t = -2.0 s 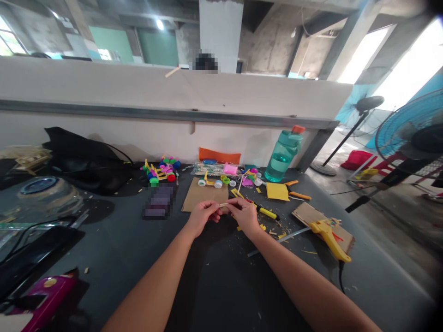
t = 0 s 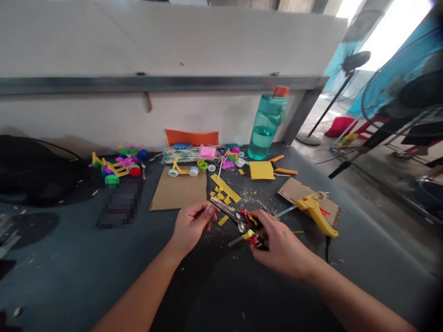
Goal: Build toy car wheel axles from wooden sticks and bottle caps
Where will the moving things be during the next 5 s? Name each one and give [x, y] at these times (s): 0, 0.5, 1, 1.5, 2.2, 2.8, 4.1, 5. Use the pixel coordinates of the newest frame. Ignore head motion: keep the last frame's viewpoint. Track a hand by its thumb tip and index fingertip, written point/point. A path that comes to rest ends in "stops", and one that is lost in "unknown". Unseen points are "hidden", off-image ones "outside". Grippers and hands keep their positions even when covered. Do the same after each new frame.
yellow and black snips: [248, 228] [246, 226] [245, 226] [246, 230] [245, 233] [243, 234] [253, 223] [262, 226]
short wooden sticks: [210, 202] [210, 203] [208, 204] [209, 206] [207, 207] [207, 206] [214, 205] [230, 212]
left hand: [217, 208]/[217, 217] [214, 208]/[217, 210] [214, 208]/[214, 207] [212, 209]/[213, 209] [211, 210]/[213, 209] [211, 210]/[213, 210] [214, 205]/[214, 217] [233, 215]/[229, 232]
right hand: [258, 245]/[248, 222] [258, 247]/[247, 219] [256, 247]/[246, 218] [256, 251]/[246, 224] [254, 253]/[246, 230] [250, 251]/[247, 231] [251, 239]/[247, 214] [273, 240]/[241, 220]

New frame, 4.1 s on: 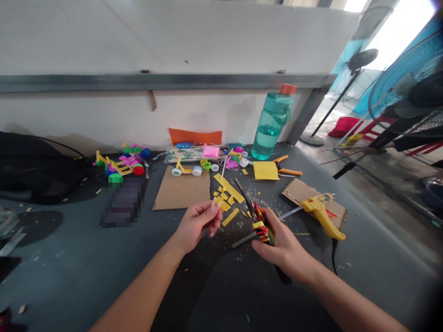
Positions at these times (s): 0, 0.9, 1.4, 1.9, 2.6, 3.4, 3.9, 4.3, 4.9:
yellow and black snips: [259, 224] [269, 228] [267, 226] [266, 225] [261, 230] [263, 237] [265, 235] [262, 239] [256, 241]
short wooden sticks: [219, 206] [235, 212] [236, 216] [233, 217] [233, 225] [235, 217] [237, 214] [221, 194] [217, 197]
left hand: [218, 205]/[218, 218] [238, 215]/[234, 232] [245, 219]/[245, 233] [233, 217]/[226, 233] [232, 220]/[225, 235] [237, 219]/[233, 234] [240, 214]/[244, 223] [221, 205]/[225, 199] [217, 201]/[222, 203]
right hand: [256, 241]/[252, 215] [282, 242]/[247, 221] [281, 237]/[256, 225] [279, 233]/[253, 218] [269, 242]/[244, 224] [284, 255]/[247, 235] [283, 254]/[248, 229] [257, 259]/[251, 219] [251, 260]/[247, 220]

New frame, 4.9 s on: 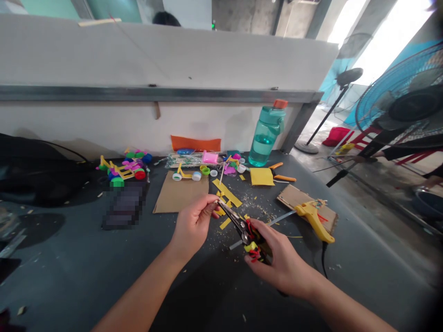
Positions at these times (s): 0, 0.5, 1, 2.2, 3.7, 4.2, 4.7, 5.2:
left hand: [216, 203]/[221, 205] [215, 204]/[220, 210] [219, 206]/[223, 213] [219, 208]/[222, 215] [220, 209]/[224, 213] [220, 209]/[224, 211] [220, 211]/[224, 211] [224, 211]/[227, 214]
right hand: [247, 259]/[243, 222] [252, 258]/[243, 224] [253, 258]/[244, 226] [252, 264]/[242, 236] stops

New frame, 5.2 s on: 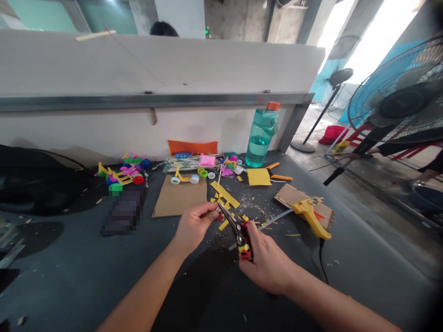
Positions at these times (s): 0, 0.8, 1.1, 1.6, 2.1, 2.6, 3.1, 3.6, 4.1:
yellow and black snips: [244, 242] [243, 209] [220, 196] stops
short wooden sticks: [217, 207] [198, 202] [197, 201] [206, 204] [211, 203] [210, 205] [210, 203] [209, 206] [210, 207]
left hand: [221, 212]/[224, 215] [202, 201]/[206, 205] [198, 202]/[197, 203] [208, 205]/[206, 207] [204, 202]/[211, 208] [211, 208]/[215, 215] stops
right hand: [245, 255]/[243, 237] [240, 219]/[239, 199] [221, 207]/[217, 186] [210, 201]/[208, 200] [214, 197]/[215, 200] [210, 201]/[210, 203] [210, 201]/[209, 204] [211, 202]/[210, 203] [212, 209]/[206, 210]

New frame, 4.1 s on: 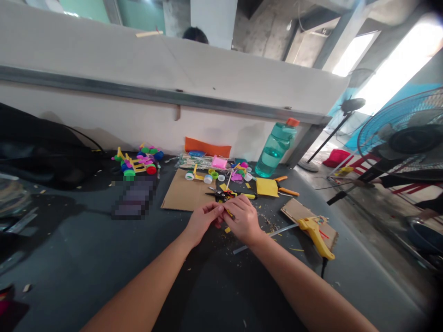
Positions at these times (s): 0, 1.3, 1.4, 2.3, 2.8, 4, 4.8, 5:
yellow hot glue gun: [313, 232] [313, 232] [313, 232] [311, 228] hidden [268, 212] stops
short wooden sticks: [223, 207] [220, 207] [221, 205] [218, 202] [216, 202] [241, 223] stops
left hand: [223, 206]/[224, 214] [220, 207]/[221, 209] [221, 207]/[221, 210] [219, 203]/[218, 208] [214, 203]/[215, 207] [239, 226]/[237, 234] [237, 222]/[236, 232] [237, 220]/[235, 230]
right hand: [224, 209]/[219, 209] [225, 207]/[223, 210] [225, 207]/[224, 210] [309, 234]/[325, 234] unknown

